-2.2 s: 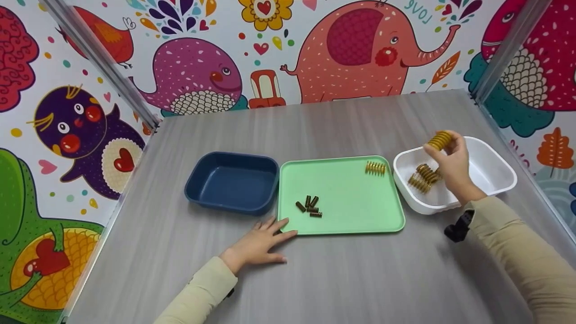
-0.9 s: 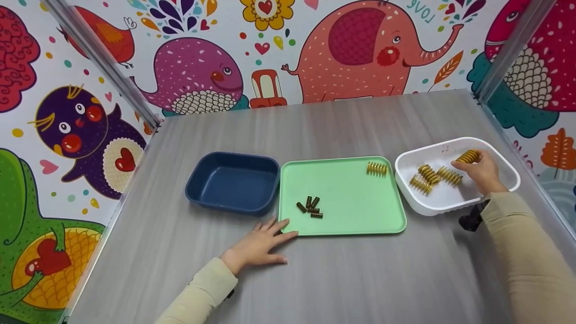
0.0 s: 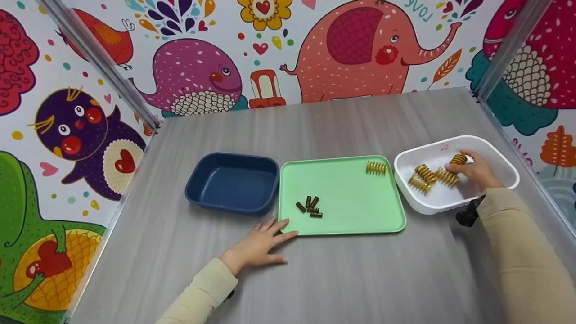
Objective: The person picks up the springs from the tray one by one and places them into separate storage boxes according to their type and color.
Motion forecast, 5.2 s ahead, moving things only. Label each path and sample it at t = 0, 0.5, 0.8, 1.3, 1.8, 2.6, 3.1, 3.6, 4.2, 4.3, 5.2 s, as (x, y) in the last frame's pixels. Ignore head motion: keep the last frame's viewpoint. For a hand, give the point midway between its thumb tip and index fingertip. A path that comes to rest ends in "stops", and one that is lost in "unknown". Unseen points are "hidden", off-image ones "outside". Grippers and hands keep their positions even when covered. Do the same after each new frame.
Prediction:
large yellow spring: (376, 167) (376, 167) (376, 167) (376, 167) (376, 167) (374, 169) (372, 172) (366, 184) (366, 187) (368, 185) (379, 172)
right hand: (452, 162) (454, 154) (448, 147) (405, 143) (371, 161) (369, 169) (369, 173) (363, 185) (358, 192) (360, 190) (369, 175)

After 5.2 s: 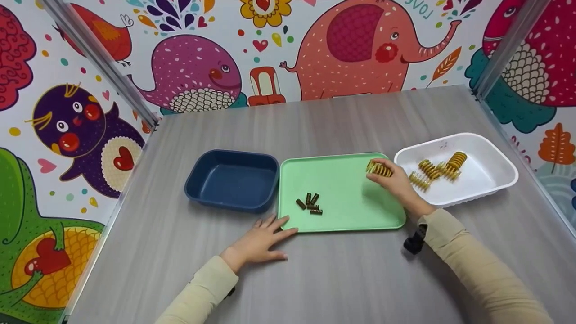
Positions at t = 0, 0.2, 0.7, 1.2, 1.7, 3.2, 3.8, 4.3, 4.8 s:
large yellow spring: (379, 169) (385, 165) (425, 152) (447, 165) (447, 183) (450, 193) stops
right hand: (369, 172) (374, 167) (413, 155) (437, 171) (439, 194) (448, 179) (410, 186) (375, 210) (370, 213)

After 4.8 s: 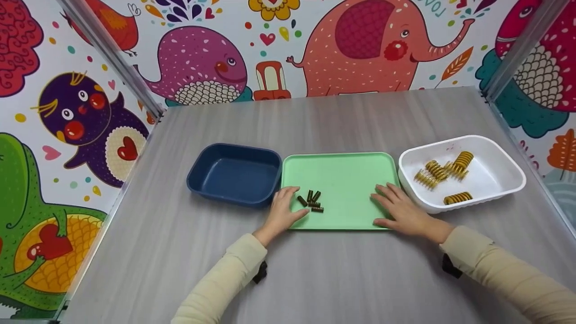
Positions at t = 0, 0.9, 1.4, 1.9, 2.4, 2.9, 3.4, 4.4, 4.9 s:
small brown spring: (302, 201) (302, 201) (304, 202) (307, 196) (299, 180) (265, 161) (247, 154) (256, 171) (254, 182)
left hand: (305, 203) (305, 207) (307, 209) (309, 201) (301, 185) (268, 167) (249, 160) (257, 177) (255, 188)

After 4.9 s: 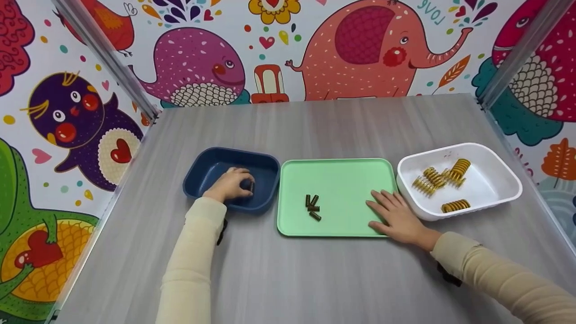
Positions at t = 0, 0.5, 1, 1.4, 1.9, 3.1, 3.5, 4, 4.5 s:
left hand: (252, 193) (251, 195) (251, 192) (256, 185) (282, 185) (316, 214) (317, 221) stops

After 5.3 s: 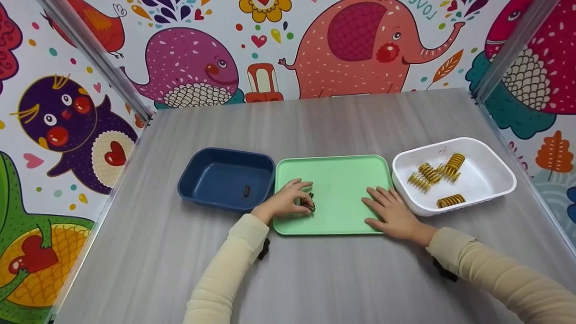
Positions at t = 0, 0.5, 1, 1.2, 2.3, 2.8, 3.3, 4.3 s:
small brown spring: (308, 208) (307, 198) (293, 180) (285, 176) (251, 189) (253, 193) hidden hidden
left hand: (311, 214) (309, 206) (295, 189) (286, 183) (251, 196) (252, 200) (254, 198) (285, 186)

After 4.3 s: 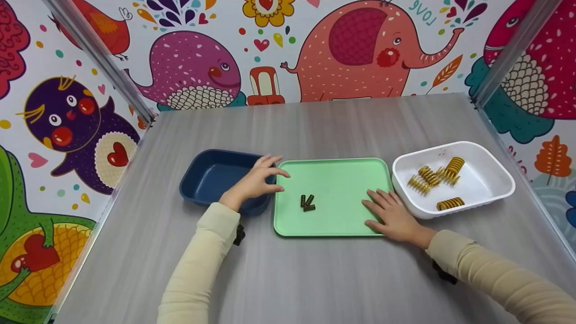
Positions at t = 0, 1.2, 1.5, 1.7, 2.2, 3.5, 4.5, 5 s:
small brown spring: (310, 208) (310, 208) (310, 209) (312, 211) (316, 213) (315, 208) (303, 192) (286, 181)
left hand: (286, 188) (308, 210) (309, 210) (312, 212) (318, 217) (315, 216) (304, 200) (287, 187)

